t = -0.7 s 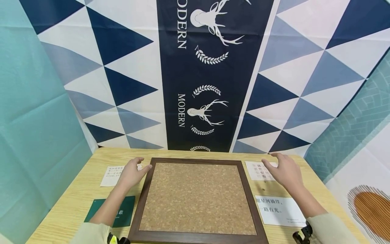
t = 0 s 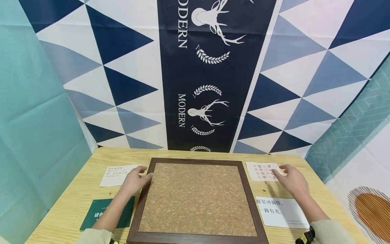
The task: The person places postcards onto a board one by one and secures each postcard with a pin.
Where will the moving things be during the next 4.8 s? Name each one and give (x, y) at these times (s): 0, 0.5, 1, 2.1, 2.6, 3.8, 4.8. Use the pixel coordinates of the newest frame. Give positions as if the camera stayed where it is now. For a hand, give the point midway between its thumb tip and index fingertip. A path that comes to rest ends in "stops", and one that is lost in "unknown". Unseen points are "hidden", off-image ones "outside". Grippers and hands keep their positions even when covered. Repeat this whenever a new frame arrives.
left hand: (155, 171) (155, 177) stops
right hand: (283, 169) (289, 174) (293, 179) (292, 181) (290, 182) (292, 177) (295, 174)

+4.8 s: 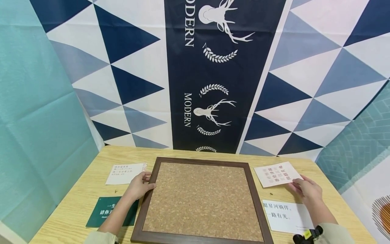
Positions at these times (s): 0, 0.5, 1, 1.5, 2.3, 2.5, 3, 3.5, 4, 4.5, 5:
white postcard with red characters: (278, 174) (277, 170) (268, 165) (253, 166) (230, 171) (224, 172) (213, 172) (204, 172) (197, 172) (190, 172) (187, 172)
right hand: (305, 177) (303, 176) (289, 171) (274, 172) (253, 176) (248, 177) (235, 177) (225, 177) (217, 177) (210, 178) (205, 177)

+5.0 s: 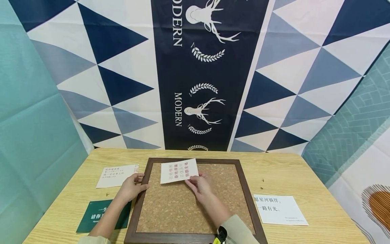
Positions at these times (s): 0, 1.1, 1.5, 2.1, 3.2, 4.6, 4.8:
white postcard with red characters: (179, 171) (175, 171) (175, 172) (174, 174) stops

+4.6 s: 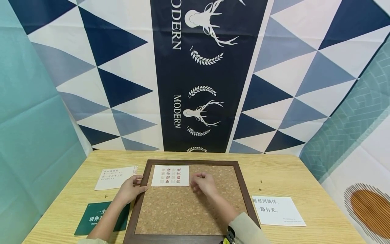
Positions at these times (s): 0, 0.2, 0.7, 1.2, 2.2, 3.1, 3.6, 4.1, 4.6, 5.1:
right hand: (199, 178) (202, 176) (207, 173) (214, 171) (231, 168) (248, 168) (258, 170) (267, 173) (273, 178) (272, 181)

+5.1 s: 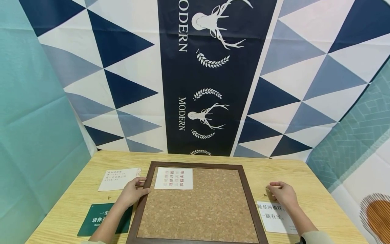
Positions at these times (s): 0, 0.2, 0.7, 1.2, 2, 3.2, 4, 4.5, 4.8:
small brass pushpin: (266, 186) (266, 186) (266, 186) (266, 186) (266, 186) (266, 187) (264, 185) (260, 182) (255, 181)
left hand: (154, 184) (154, 184) (154, 184) (154, 184) (154, 184) (154, 184) (154, 184) (154, 181) (155, 176)
right hand: (277, 186) (276, 186) (275, 186) (275, 187) (274, 187) (274, 188) (272, 184) (267, 182) (262, 181)

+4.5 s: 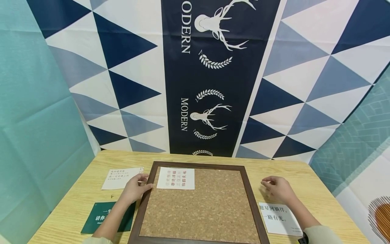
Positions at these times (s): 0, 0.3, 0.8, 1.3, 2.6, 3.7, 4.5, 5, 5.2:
small brass pushpin: (261, 183) (257, 182) (251, 180) (244, 181) (226, 182) (208, 184) (199, 185) (194, 185) (193, 186)
left hand: (157, 180) (158, 176) (164, 173) (173, 174) (181, 180) (184, 185) stops
right hand: (269, 183) (264, 182) (258, 180) (251, 181) (232, 182) (214, 184) (205, 185) (201, 185) (200, 186)

